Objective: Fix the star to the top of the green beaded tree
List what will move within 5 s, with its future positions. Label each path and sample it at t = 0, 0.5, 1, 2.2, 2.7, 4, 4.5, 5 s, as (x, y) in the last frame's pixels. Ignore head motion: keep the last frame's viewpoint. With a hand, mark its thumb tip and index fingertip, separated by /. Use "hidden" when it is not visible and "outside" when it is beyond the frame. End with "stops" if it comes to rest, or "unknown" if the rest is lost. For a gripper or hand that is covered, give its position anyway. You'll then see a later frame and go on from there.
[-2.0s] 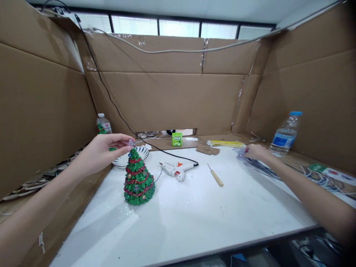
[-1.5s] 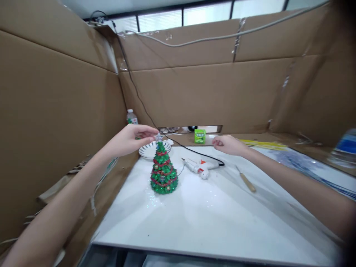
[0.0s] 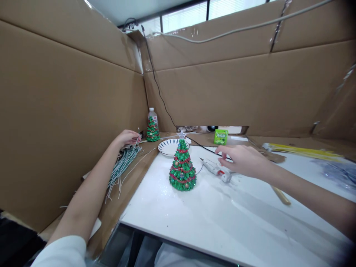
green and white LED wire: hidden hidden hidden (31, 82) (37, 70) hidden (289, 131) (305, 104)
single green wire: hidden hidden hidden (57, 131) (42, 125) hidden (345, 193) (345, 193)
left hand: (144, 137)/(140, 137) (150, 147)/(147, 148) (152, 151)/(150, 150) outside outside/(25, 54) unknown
right hand: (223, 159)/(221, 157) (221, 161)/(218, 157) (220, 161)/(216, 159) (108, 158)/(122, 138) (79, 145)/(88, 152) unknown

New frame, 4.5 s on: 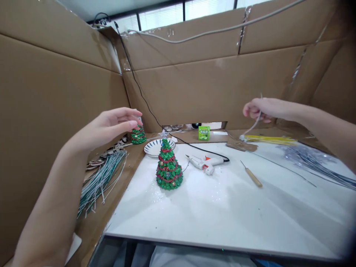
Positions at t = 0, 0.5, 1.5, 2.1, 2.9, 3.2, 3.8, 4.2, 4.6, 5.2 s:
green and white LED wire: (256, 123) (260, 99) (242, 116) (243, 123) (244, 144) (242, 169) (235, 177) (235, 180) (237, 180) (230, 188)
left hand: (138, 123)/(143, 117) (154, 139)/(159, 129) (164, 144)/(164, 144) (164, 141)/(165, 145) (173, 152)/(173, 155) (172, 149)/(174, 154) (163, 139)/(169, 134) stops
right hand: (246, 103)/(248, 117) (206, 92)/(192, 119) (184, 100)/(176, 130) (173, 122)/(173, 129) (183, 133)/(182, 141) (177, 146)/(177, 149) (186, 143)/(186, 147) (188, 144)/(189, 148) (187, 144)/(188, 147) (187, 149)/(189, 152)

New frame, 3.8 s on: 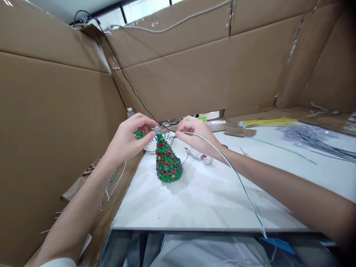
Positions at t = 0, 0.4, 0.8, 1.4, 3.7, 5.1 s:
green and white LED wire: (229, 162) (230, 165) (232, 165) (226, 173) (222, 163) (175, 78)
left hand: (155, 133)/(160, 128) (156, 133)/(160, 123) (156, 134)/(160, 125) (157, 133)/(161, 125) (174, 145)/(185, 140) (162, 155)/(163, 133)
right hand: (179, 135)/(179, 139) (181, 136)/(183, 140) (181, 136)/(182, 139) (182, 141)/(184, 144) (167, 136)/(170, 136) (163, 109)/(165, 118)

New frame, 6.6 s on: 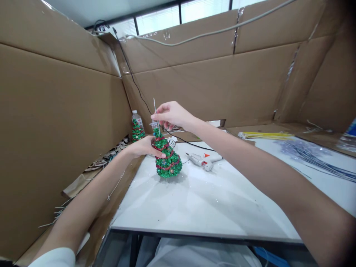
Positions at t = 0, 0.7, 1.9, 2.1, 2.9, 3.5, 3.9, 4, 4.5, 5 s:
green beaded tree with star topper: (166, 156) (165, 156) (156, 149) (156, 149) (157, 151) (164, 160) stops
green and white LED wire: (157, 119) (155, 129) (172, 162) (174, 166) (173, 184) (179, 190) stops
left hand: (166, 157)/(166, 148) (166, 155)/(168, 147) (156, 147)/(157, 140) (157, 147)/(157, 140) (159, 150)/(158, 144) (166, 161)/(164, 151) stops
right hand: (151, 118)/(156, 117) (153, 125)/(153, 122) (177, 165)/(177, 159) (177, 166)/(175, 164) (176, 189)/(178, 193) (184, 178)/(187, 179) (165, 138)/(163, 136) (164, 138)/(162, 138) (168, 137)/(164, 140) (167, 139)/(164, 143)

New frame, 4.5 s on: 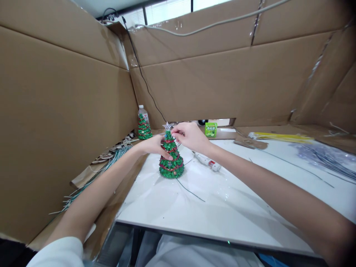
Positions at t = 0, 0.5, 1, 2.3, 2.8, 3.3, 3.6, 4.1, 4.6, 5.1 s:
green beaded tree with star topper: (171, 158) (171, 158) (171, 158) (170, 160) (170, 160) (171, 161) (175, 162) stops
white hot glue gun: (208, 161) (208, 161) (208, 161) (208, 161) (211, 160) (216, 152) (209, 162) stops
left hand: (172, 160)/(172, 149) (171, 160)/(171, 149) (171, 159)/(173, 147) (166, 163)/(170, 153) (165, 164)/(178, 150) (167, 164)/(178, 152) (171, 164)/(179, 152) (173, 165)/(183, 150) stops
right hand: (176, 134)/(172, 136) (175, 135)/(171, 140) (175, 137)/(171, 139) (224, 156)/(211, 149) (225, 161)/(214, 159) (221, 149)/(214, 146) (213, 158)/(208, 156) (210, 158)/(207, 159) (212, 156)/(210, 160) (212, 155)/(212, 160)

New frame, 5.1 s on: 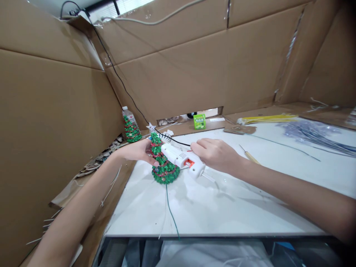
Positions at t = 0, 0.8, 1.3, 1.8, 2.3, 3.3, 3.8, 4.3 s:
white hot glue gun: (184, 159) (183, 159) (184, 160) (184, 160) (185, 158) (191, 151) (203, 135) (204, 139)
left hand: (159, 165)/(169, 149) (160, 165)/(168, 149) (160, 165)/(169, 148) (160, 165)/(170, 148) (160, 166)/(169, 148) (159, 166)/(168, 152) (158, 166)/(168, 151) (151, 138)/(153, 120)
right hand: (198, 149)/(199, 154) (199, 148)/(199, 155) (199, 148)/(199, 154) (199, 148)/(199, 155) (196, 152)/(197, 154) (199, 155)/(196, 152) (197, 147)/(200, 146) (196, 148)/(198, 145)

